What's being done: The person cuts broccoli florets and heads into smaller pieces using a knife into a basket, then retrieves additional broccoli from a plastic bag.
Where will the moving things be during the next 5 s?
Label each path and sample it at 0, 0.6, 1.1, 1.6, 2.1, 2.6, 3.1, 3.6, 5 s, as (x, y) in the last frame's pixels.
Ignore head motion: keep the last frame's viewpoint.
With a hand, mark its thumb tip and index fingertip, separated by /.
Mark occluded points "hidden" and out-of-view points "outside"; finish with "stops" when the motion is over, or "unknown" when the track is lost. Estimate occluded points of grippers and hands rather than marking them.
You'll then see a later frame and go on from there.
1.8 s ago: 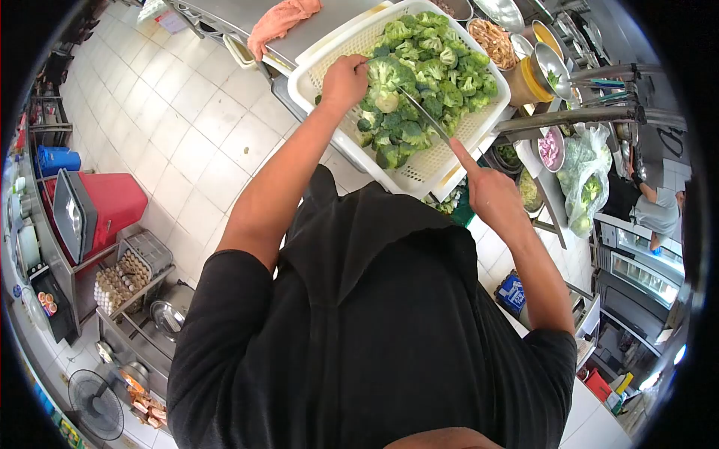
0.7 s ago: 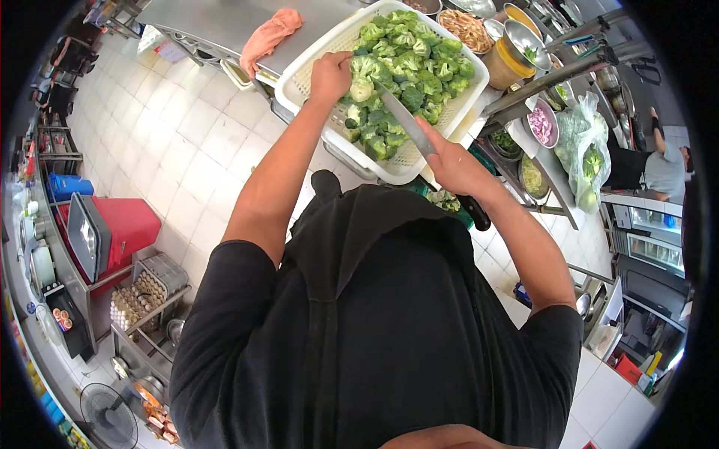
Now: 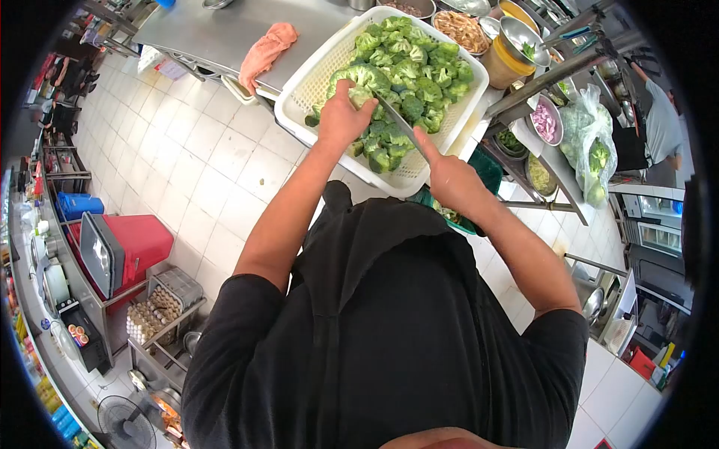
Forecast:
large kitchen knife with black handle: (413, 137) (431, 149) (405, 125) (398, 125) (434, 134) (409, 124) (424, 143) (421, 130) (448, 149)
broccoli head with stalk: (359, 86) (354, 82) (353, 83) (351, 83) (352, 88) (356, 92) (359, 94) (369, 97) (360, 103)
left hand: (375, 104)/(354, 89) (367, 96)/(345, 91) (352, 104)/(338, 92) (352, 101)/(336, 91) (347, 106)/(334, 88) (344, 112)/(343, 88) (344, 111)/(347, 87) (344, 112)/(356, 93) (345, 100)/(337, 85)
right hand: (441, 180)/(423, 130) (444, 172)/(440, 134) (443, 175)/(419, 129) (434, 175)/(412, 130) (454, 169)/(445, 126) (453, 172)/(420, 127) (445, 164)/(424, 121) (458, 177)/(426, 128) (461, 175)/(457, 132)

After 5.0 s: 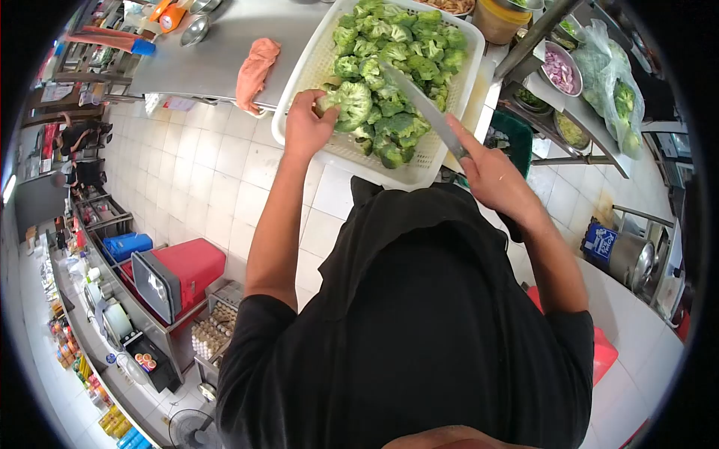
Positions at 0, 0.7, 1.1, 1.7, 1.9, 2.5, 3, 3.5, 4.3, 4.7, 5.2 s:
large kitchen knife with black handle: (448, 136) (424, 144) (418, 146) (405, 130) (403, 126) (427, 137) (417, 121) (432, 132) (409, 116) (441, 129) (423, 140)
broccoli head with stalk: (349, 106) (355, 96) (353, 92) (351, 84) (357, 85) (363, 92) stops
left hand: (333, 108)/(321, 94) (331, 98)/(347, 103) (327, 97)/(348, 103) (331, 88)/(347, 98) (337, 88)/(351, 99) (345, 90)/(347, 96) (355, 96)/(345, 96) (359, 100)/(344, 96) (364, 109)/(343, 95) (343, 95)/(338, 96) (341, 93)/(359, 100)
right hand: (468, 162)/(453, 115) (462, 189)/(441, 139) (457, 184)/(435, 142) (447, 177)/(418, 129) (443, 175)/(413, 125) (466, 178)/(438, 131) (473, 160)/(426, 120) (462, 152)/(433, 107) (459, 154)/(413, 114) (461, 154)/(446, 112) (463, 185)/(437, 138)

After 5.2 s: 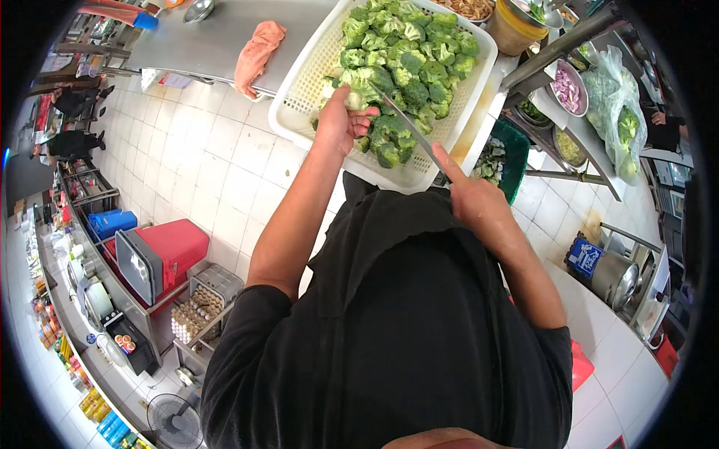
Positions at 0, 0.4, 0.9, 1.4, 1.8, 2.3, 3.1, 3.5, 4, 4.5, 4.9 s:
large kitchen knife with black handle: (426, 146) (417, 138) (404, 124) (401, 119) (443, 138) (448, 70) (454, 69) (432, 84) (430, 75) (416, 142) (410, 135)
broccoli head with stalk: (365, 88) (361, 88) (361, 88) (363, 88) (352, 85) (396, 106) (383, 97) (387, 116) (377, 107) (339, 83) (336, 87)
left hand: (345, 86)/(363, 96) (342, 88)/(362, 96) (340, 87)/(352, 96) (344, 89)/(356, 96) (337, 90)/(340, 97) (385, 132)/(371, 112) (358, 117)/(352, 103) (346, 111)/(373, 122) (352, 109)/(361, 111) (320, 89)/(323, 90) (320, 94)/(319, 92)
right hand: (461, 195)/(441, 145) (454, 191)/(429, 143) (444, 169)/(415, 123) (441, 164)/(412, 119) (465, 171)/(456, 122) (432, 91)/(436, 95) (444, 87)/(434, 75) (421, 94)/(419, 101) (443, 104)/(437, 91) (439, 177)/(439, 148) (428, 161)/(427, 142)

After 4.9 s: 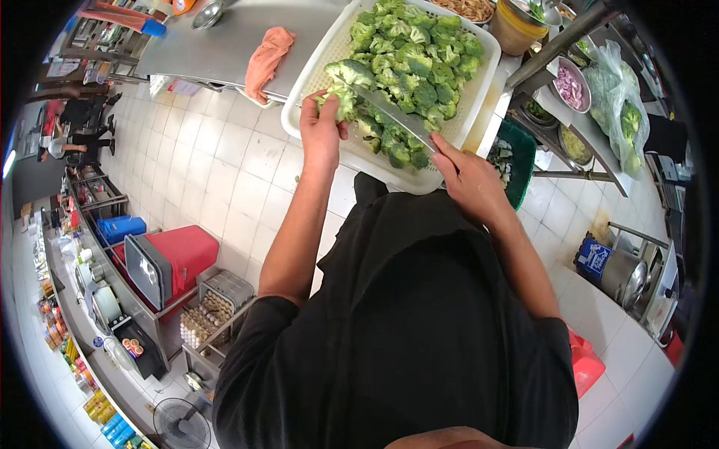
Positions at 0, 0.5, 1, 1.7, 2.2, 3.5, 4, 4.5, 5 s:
large kitchen knife with black handle: (420, 132) (419, 135) (364, 92) (359, 80) (391, 96) (448, 90) (456, 90) stops
broccoli head with stalk: (347, 88) (332, 94) (376, 91) (363, 104) (351, 106) (329, 120) stops
left hand: (332, 94)/(331, 92) (303, 99)/(323, 96) (337, 100)/(379, 112) (332, 108)/(365, 110) (329, 118)/(341, 113) (325, 137)/(326, 118) stops
right hand: (439, 157)/(437, 139) (444, 160)/(440, 142) (383, 120)/(414, 58) (395, 105)/(399, 65) (417, 120)/(417, 98) (448, 111)/(430, 97) (458, 108)/(436, 95) stops

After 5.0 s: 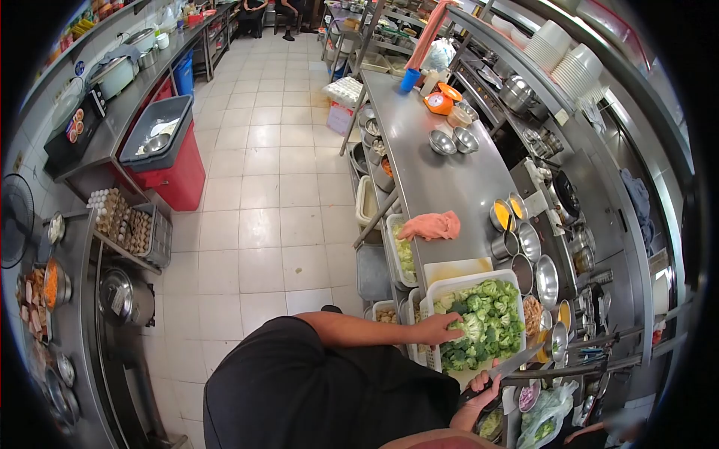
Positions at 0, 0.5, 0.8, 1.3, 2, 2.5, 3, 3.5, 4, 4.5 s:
large kitchen knife with black handle: (506, 367) (504, 368) (502, 370) (501, 369) (504, 365) (496, 360) (487, 336) (482, 334) (498, 343) (479, 342)
broccoli head with stalk: (471, 327) (470, 327) (471, 329) (468, 330) (461, 329) (467, 327) (478, 340) (475, 340) (472, 331) (472, 345)
left hand: (462, 334)/(461, 322) (462, 334)/(461, 322) (463, 333)/(462, 322) (458, 334)/(459, 323) (456, 330)/(455, 320) (463, 328)/(459, 321) (472, 338)/(470, 333) (469, 336)/(467, 333) (466, 339)/(465, 326) (464, 354)/(466, 341)
right hand: (501, 375)/(497, 360) (500, 374)/(496, 360) (500, 375)/(497, 360) (498, 378)/(491, 363) (501, 377)/(490, 362) (505, 367)/(487, 353) (483, 359)/(501, 345) (479, 356)/(496, 340) (499, 356)/(497, 348) (477, 361)/(495, 347)

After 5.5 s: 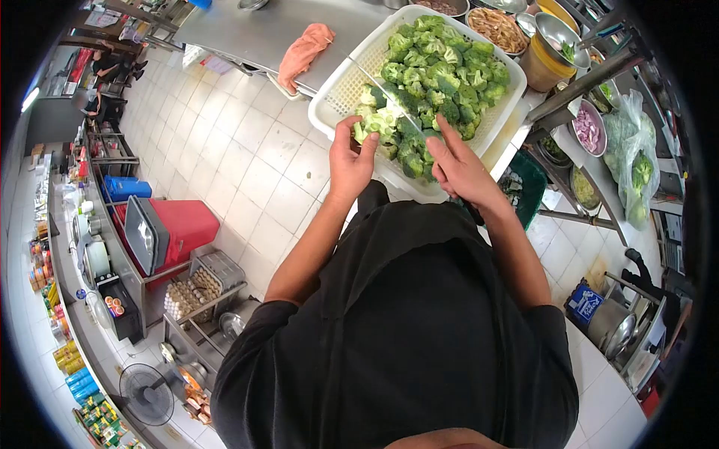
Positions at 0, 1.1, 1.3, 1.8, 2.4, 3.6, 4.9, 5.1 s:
large kitchen knife with black handle: (416, 126) (397, 117) (445, 122) (546, 181) (589, 239) (521, 156) (473, 121) (462, 113)
broccoli head with stalk: (380, 122) (377, 127) (332, 119) (460, 128) hidden hidden hidden hidden
broccoli floret: hidden hidden hidden hidden hidden (377, 87) (395, 96) (433, 118)
left hand: (375, 135)/(361, 121) (368, 136)/(360, 120) (330, 127)/(317, 113) (453, 136)/(449, 110) (533, 173)/(545, 152) (359, 93)/(365, 81) (384, 99)/(390, 87) (412, 123)/(425, 112)
right hand: (427, 140)/(439, 123) (398, 102)/(403, 139) (457, 113)/(455, 161) (558, 189)/(535, 203) (590, 256)/(576, 234) (506, 190)/(500, 172) (462, 129)/(457, 136) (471, 112)/(448, 126)

